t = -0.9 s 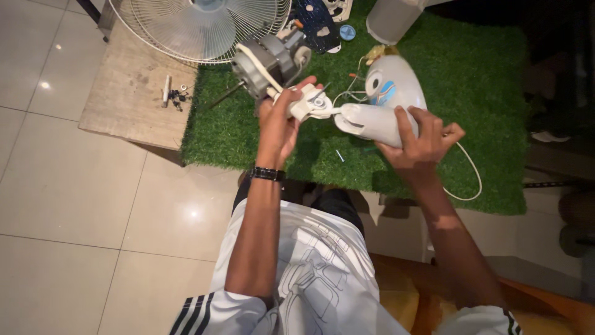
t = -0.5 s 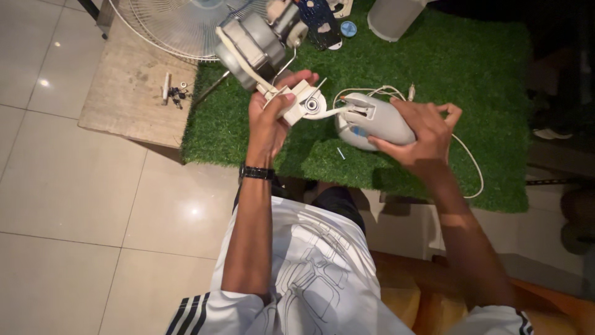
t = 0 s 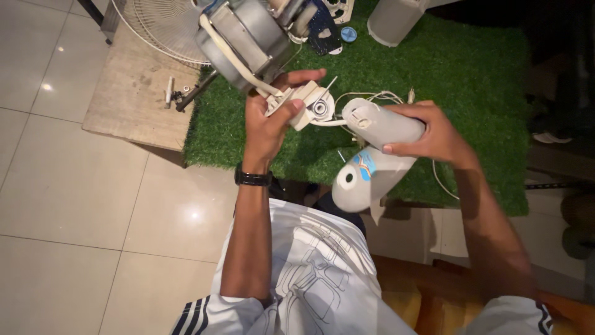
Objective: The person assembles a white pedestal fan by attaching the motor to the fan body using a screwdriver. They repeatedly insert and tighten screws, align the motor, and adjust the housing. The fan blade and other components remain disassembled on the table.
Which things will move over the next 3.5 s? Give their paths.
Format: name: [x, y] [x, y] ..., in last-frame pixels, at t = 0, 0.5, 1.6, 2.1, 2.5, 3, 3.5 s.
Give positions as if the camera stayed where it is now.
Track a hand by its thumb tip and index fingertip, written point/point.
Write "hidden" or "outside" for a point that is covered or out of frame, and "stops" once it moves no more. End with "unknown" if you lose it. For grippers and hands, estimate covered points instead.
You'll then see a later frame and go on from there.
grey fan motor with white bracket: [246, 45] [257, 43] [292, 51] [294, 53] [259, 55] [235, 56] [232, 54]
white plastic fan body: [386, 147] [384, 151] [389, 157] [410, 154] [414, 120] [389, 116] [393, 113]
white power cord: [438, 181] [438, 181] [438, 181] [438, 181] [447, 162] [453, 148] [456, 151]
left hand: [299, 101]/[309, 74] [309, 102]/[313, 74] [322, 121]/[331, 85] [336, 120]/[341, 94] [309, 101]/[312, 80] [295, 101]/[296, 77] [289, 96]/[292, 74]
right hand: [388, 153]/[384, 114] [385, 156]/[375, 118] [379, 159]/[365, 125] [394, 138]/[380, 109] [436, 88]/[418, 80] [423, 117]/[423, 114] [437, 113]/[438, 113]

